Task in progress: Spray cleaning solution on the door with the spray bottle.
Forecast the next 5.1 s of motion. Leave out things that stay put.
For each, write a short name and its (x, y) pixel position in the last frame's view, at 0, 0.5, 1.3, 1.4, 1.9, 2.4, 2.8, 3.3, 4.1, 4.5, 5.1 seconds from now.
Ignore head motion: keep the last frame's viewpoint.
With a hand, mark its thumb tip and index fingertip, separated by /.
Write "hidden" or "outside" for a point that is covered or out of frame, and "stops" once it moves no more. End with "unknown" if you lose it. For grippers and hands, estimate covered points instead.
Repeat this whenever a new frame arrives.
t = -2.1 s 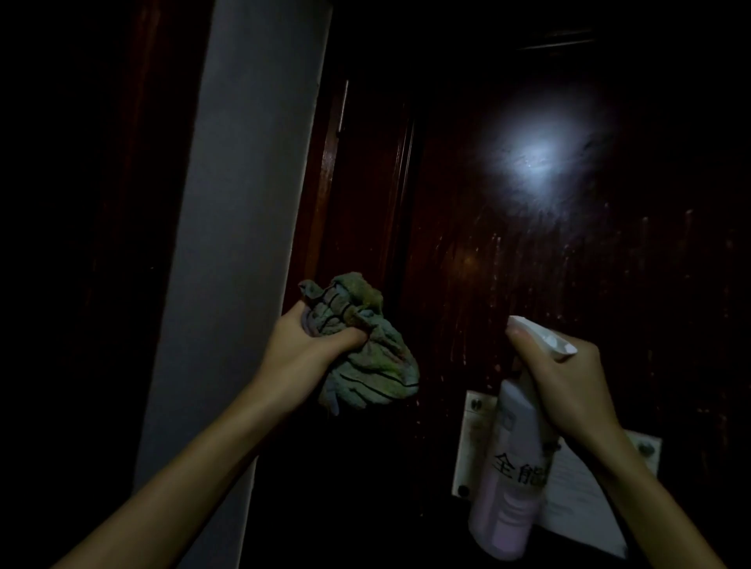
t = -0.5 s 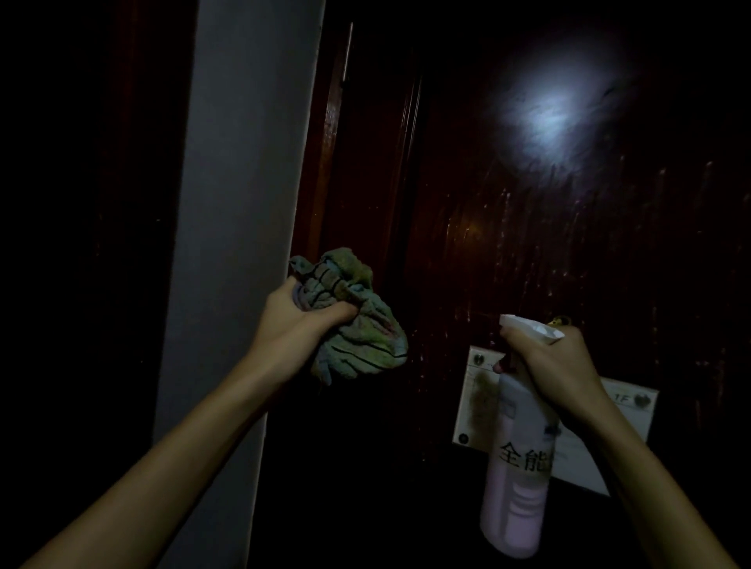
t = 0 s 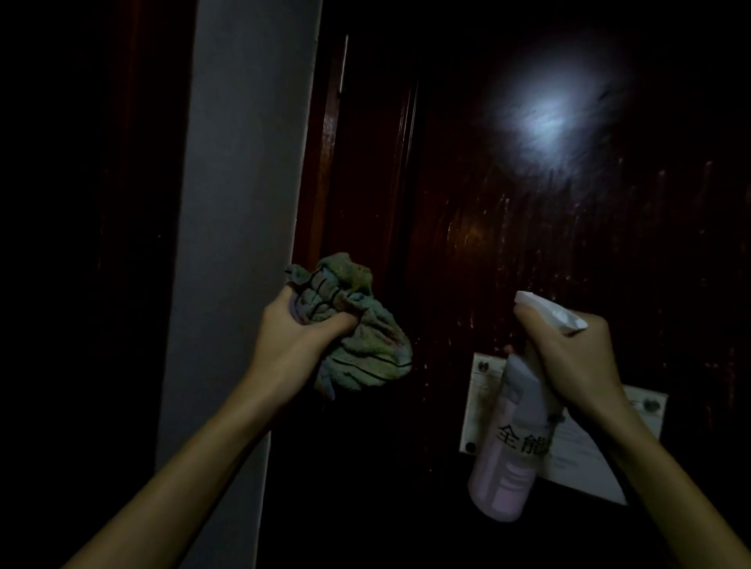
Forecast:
green striped cloth: (350, 325) (344, 343) (345, 396) (343, 396) (338, 403) (342, 404) (347, 408) (355, 411) (365, 412) stops
pink spray bottle with white nozzle: (521, 417) (529, 460) outside outside outside outside (484, 562) (494, 559) (506, 550) (513, 541) (520, 535)
left hand: (353, 315)/(340, 287) (347, 333)/(336, 306) (343, 385)/(333, 362) (342, 385)/(331, 361) (337, 391)/(326, 369) (339, 394)/(329, 371) (346, 397)/(336, 375) (356, 400)/(344, 377) (366, 401)/(353, 378) stops
right hand: (523, 306)/(520, 321) (504, 343)/(507, 356) (470, 452)/(484, 500) (476, 455)/(495, 512) (482, 458)/(494, 515) (484, 461)/(503, 514) (500, 462)/(506, 500) (510, 461)/(501, 469) (527, 454)/(513, 463) (536, 455)/(524, 458) (531, 453)/(538, 478)

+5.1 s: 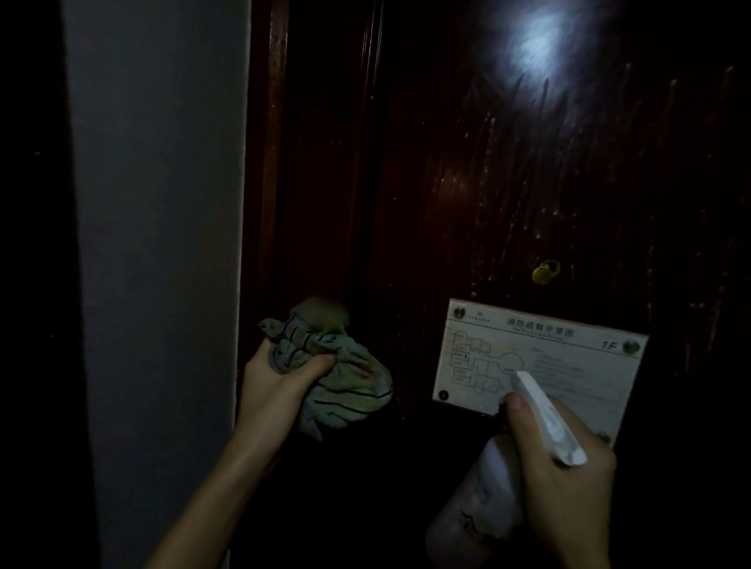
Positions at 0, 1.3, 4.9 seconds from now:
green striped cloth: (329, 367) (319, 386) (387, 457)
pink spray bottle with white nozzle: (492, 487) (467, 528) outside
left hand: (329, 356)/(316, 333) (318, 375)/(305, 353) (385, 470)/(374, 436)
right hand: (506, 403)/(513, 428) (462, 422)/(468, 459) outside

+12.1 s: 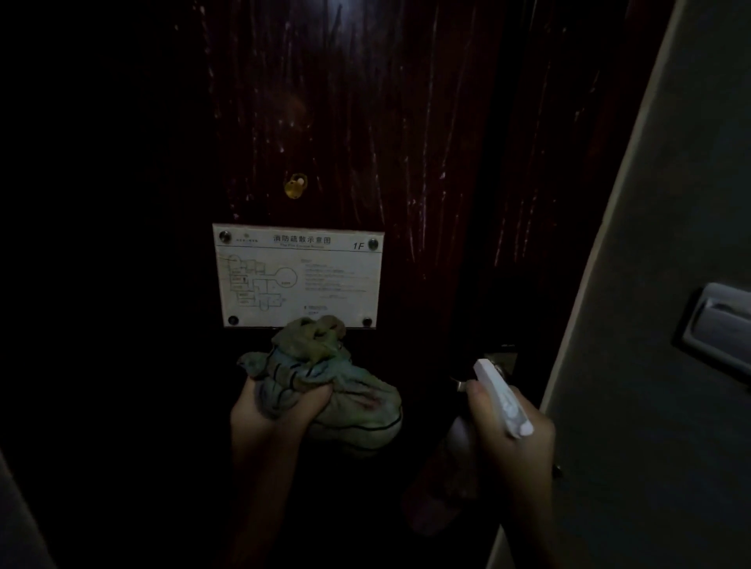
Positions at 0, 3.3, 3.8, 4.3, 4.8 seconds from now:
green striped cloth: hidden outside (45, 150) outside outside
pink spray bottle with white nozzle: hidden (349, 554) (418, 219) (320, 99) (358, 124)

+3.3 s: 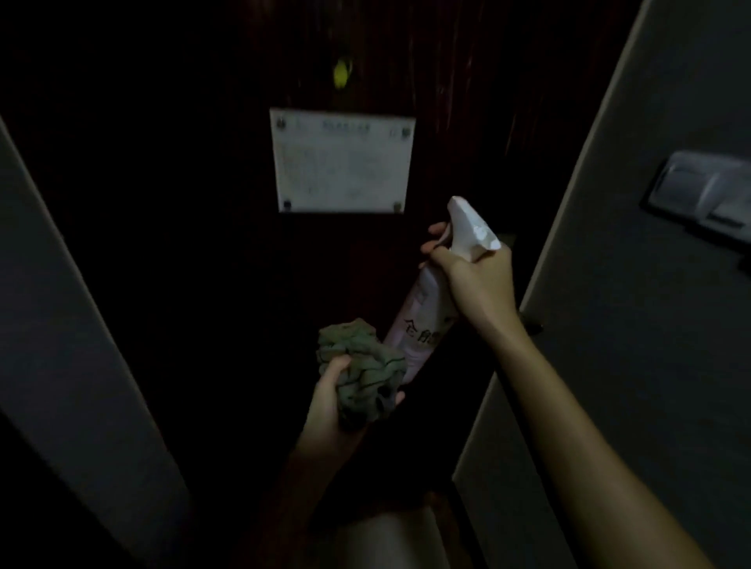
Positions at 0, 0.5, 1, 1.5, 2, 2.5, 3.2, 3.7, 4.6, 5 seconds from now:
green striped cloth: (361, 370) (243, 7) outside outside outside outside outside outside outside outside
pink spray bottle with white nozzle: (433, 299) (497, 61) outside outside (515, 13) (561, 22) (573, 42) (498, 39) (444, 44) (450, 39)
left hand: (351, 362)/(376, 356) outside outside outside outside outside outside outside outside outside
right hand: (431, 247)/(430, 234) outside outside outside outside outside outside outside outside outside

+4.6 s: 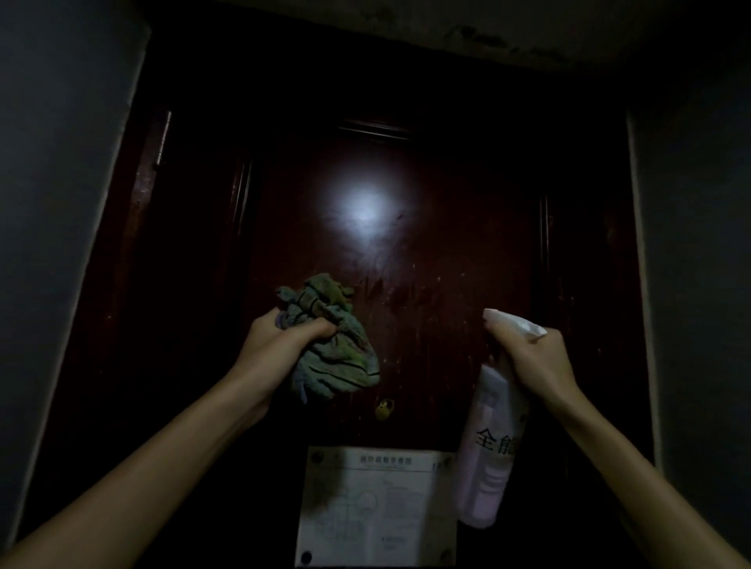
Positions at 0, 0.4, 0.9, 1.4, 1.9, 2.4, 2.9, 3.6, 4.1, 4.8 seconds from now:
green striped cloth: (329, 338) (342, 345) (352, 361) (277, 341) (238, 361) (235, 377) (233, 380) (239, 402) (228, 408) (298, 402)
pink spray bottle with white nozzle: (495, 421) (497, 411) (494, 425) (427, 419) (388, 460) (386, 460) (406, 480) (417, 531) (394, 560) (444, 519)
left hand: (334, 327)/(328, 317) (351, 333)/(341, 321) (357, 347)/(344, 334) (280, 327)/(272, 312) (243, 349)/(240, 333) (241, 365)/(239, 349) (240, 366)/(238, 353) (244, 388)/(243, 374) (235, 397)/(233, 381) (303, 391)/(300, 375)
right hand: (491, 318)/(489, 329) (488, 318)/(481, 322) (483, 326)/(473, 343) (419, 316)/(409, 334) (373, 336)/(378, 324) (381, 331)/(396, 316) (402, 355)/(418, 337) (392, 405)/(409, 378) (371, 437)/(380, 410) (433, 400)/(444, 382)

